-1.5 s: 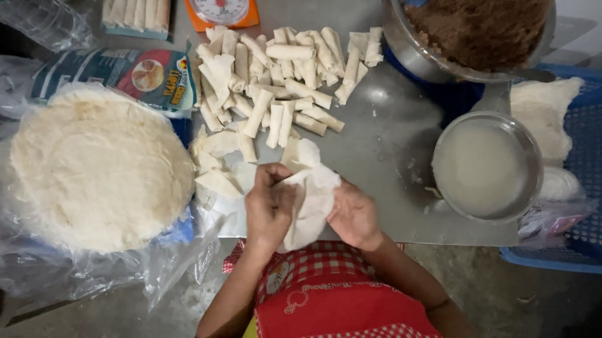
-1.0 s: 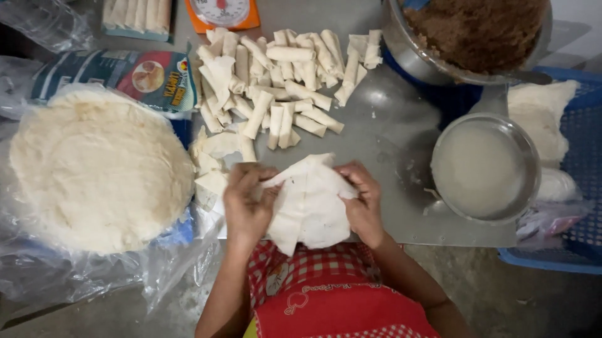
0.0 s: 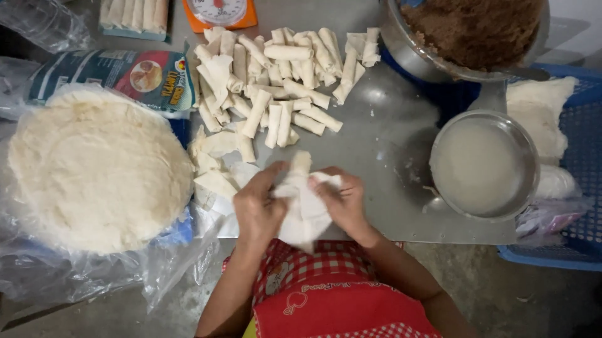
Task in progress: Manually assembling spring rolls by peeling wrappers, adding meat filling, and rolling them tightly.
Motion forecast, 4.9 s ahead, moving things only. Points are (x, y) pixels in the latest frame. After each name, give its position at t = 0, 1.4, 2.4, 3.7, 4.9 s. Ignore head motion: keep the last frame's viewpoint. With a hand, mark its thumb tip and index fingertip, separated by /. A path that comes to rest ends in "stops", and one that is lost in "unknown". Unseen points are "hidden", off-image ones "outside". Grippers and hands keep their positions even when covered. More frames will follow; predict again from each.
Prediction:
thin white wrapper, made into a spring roll: (306, 205) (355, 195) (346, 187) stops
metal fork: (517, 72) (517, 72) (517, 72) hidden (376, 208)
left hand: (284, 184)/(284, 165) (276, 202)/(238, 158) (327, 239)/(335, 234) (331, 240)/(337, 233) (326, 239)/(334, 235)
right hand: (309, 181)/(314, 175) (388, 227)/(369, 210) (382, 182)/(404, 149) unknown

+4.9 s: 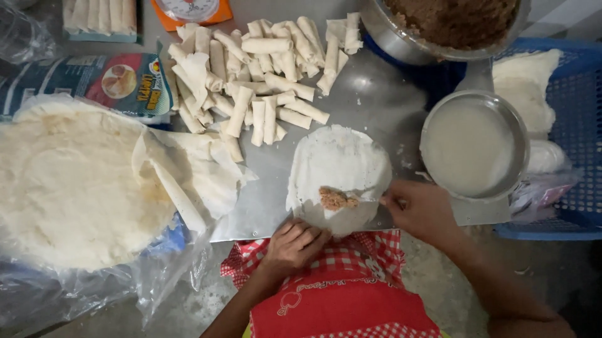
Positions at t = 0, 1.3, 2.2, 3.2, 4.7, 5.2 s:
thin white wrapper, made into a spring roll: (339, 178) (339, 178) (339, 178) (339, 179) (335, 167) (336, 163)
metal fork: (369, 198) (379, 190) (375, 187) hidden (515, 49) (515, 49)
left hand: (320, 234)/(328, 230) (327, 242)/(323, 241) (326, 246)/(321, 240) (326, 232)/(329, 228) (371, 213)/(356, 164) (314, 179)/(321, 168)
right hand: (385, 199)/(390, 203) (403, 196)/(409, 196) (396, 193)/(401, 194) (507, 60)/(510, 40) (381, 175)/(381, 155) (369, 173)/(359, 162)

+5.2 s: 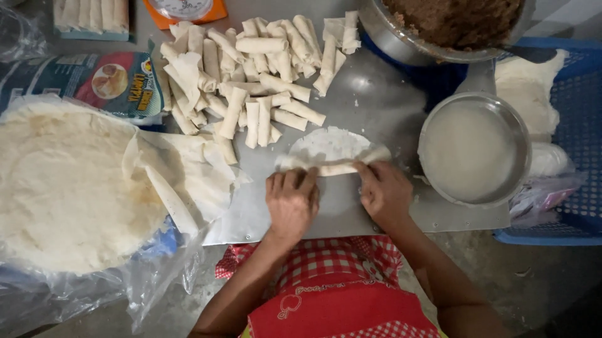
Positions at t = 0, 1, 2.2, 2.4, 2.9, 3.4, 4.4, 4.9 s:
thin white wrapper, made into a spring roll: (333, 165) (338, 160) (335, 150) (326, 148) (331, 131) (330, 131) (313, 72) (313, 72)
thin white wrapper, made into a spring roll: (183, 177) (183, 177) (183, 177) (183, 177) (183, 177) (183, 177) (290, 194) (319, 248)
left hand: (310, 182)/(317, 171) (338, 175)/(338, 145) (327, 150)/(320, 129) (324, 143)/(317, 123) (251, 159)/(251, 155) (234, 213)/(220, 207) (202, 163)/(240, 162) (318, 256)/(342, 229)
right hand: (365, 176)/(355, 165) (342, 177)/(341, 171) (344, 146)/(348, 120) (339, 175)/(330, 152) (325, 148)/(313, 129) (330, 145)/(331, 131) (315, 187)/(322, 174) (351, 252)/(358, 213)

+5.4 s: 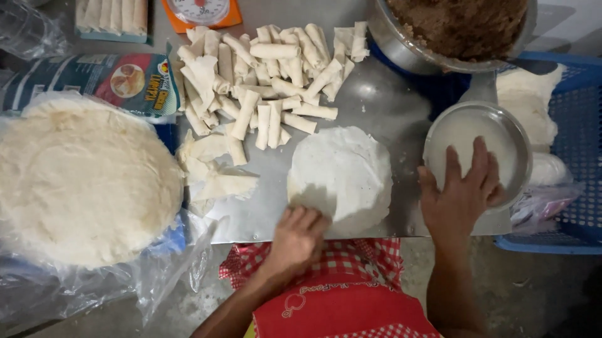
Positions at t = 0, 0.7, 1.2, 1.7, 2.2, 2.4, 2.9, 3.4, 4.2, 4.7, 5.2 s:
thin white wrapper, made into a spring roll: (340, 180) (337, 183) (340, 186) (348, 186) (347, 184) (346, 186) (348, 185) (347, 186) (347, 186) (348, 188) (356, 171)
metal fork: (519, 63) (519, 63) (519, 63) (509, 62) (499, 61) (494, 61) (373, 190) (378, 194) (404, 194) (446, 129) (499, 47)
left hand: (311, 222)/(326, 221) (318, 236)/(324, 234) (310, 218)/(289, 205) (324, 214)/(309, 205) (316, 225)/(315, 210) (304, 202)/(286, 191) (318, 204)/(304, 192) (337, 239)/(331, 239) (336, 228)/(337, 232) (335, 226)/(338, 226) (330, 158)/(344, 156)
right hand: (421, 166)/(446, 150) (299, 192)/(304, 147) (513, 103)/(521, 68) (588, 52)/(597, 12) unknown

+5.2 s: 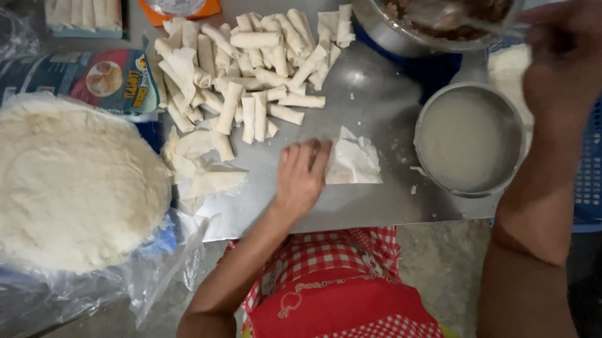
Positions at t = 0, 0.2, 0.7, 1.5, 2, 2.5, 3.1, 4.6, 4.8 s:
thin white wrapper, made into a spring roll: (343, 161) (337, 159) (328, 175) (330, 166) (330, 157) stops
metal fork: (480, 24) (485, 24) (499, 44) stops
left hand: (315, 149)/(330, 147) (343, 188)/(343, 173) (347, 229)/(346, 205) (297, 184)/(308, 167) (323, 179)/(333, 172) (323, 179)/(309, 163) (327, 180)/(332, 166) (331, 168)/(331, 158) (333, 173)/(329, 161)
right hand: (541, 25)/(526, 24) (536, 57)/(522, 29) (359, 202)/(360, 193) (364, 176)/(355, 165) (350, 181)/(342, 176) (338, 191)/(330, 177) (350, 185)/(342, 165) (334, 175)/(337, 171) (337, 162)/(340, 158)

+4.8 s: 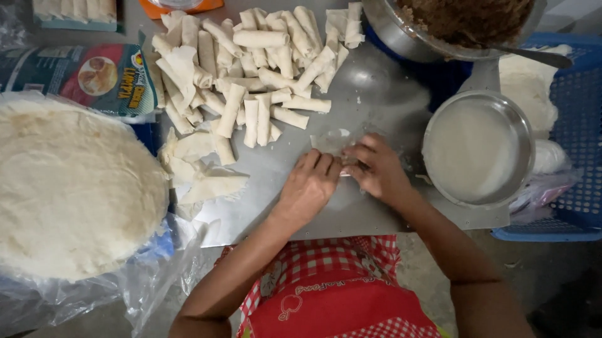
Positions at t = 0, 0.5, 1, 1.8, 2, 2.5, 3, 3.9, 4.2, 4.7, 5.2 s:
thin white wrapper, made into a spring roll: (339, 161) (335, 157) (337, 156) (337, 147) (335, 145) (328, 130) (224, 35) stops
torn wrapper scrap: (214, 186) (214, 186) (214, 186) (214, 186) (214, 186) (214, 186) (212, 185) (223, 169) (228, 176) stops
round pale wrapper sheet: hidden hidden hidden hidden hidden hidden hidden hidden hidden (46, 192) outside
left hand: (339, 178)/(336, 167) (335, 172)/(334, 169) (330, 164)/(327, 163) (325, 149)/(321, 146) (308, 140)/(313, 137) (245, 191)/(245, 186) (210, 198)/(192, 178) (194, 172)/(170, 138) (158, 167)/(91, 143) (159, 223)/(126, 189) outside
right hand: (343, 167)/(346, 163) (340, 178)/(341, 170) (352, 181)/(338, 163) (346, 155)/(346, 146) (332, 176)/(322, 159) (319, 142)/(323, 130) (290, 75)/(253, 62) (297, 205)/(296, 173) (295, 224)/(295, 203) (285, 230)/(279, 220) (286, 234)/(283, 219)

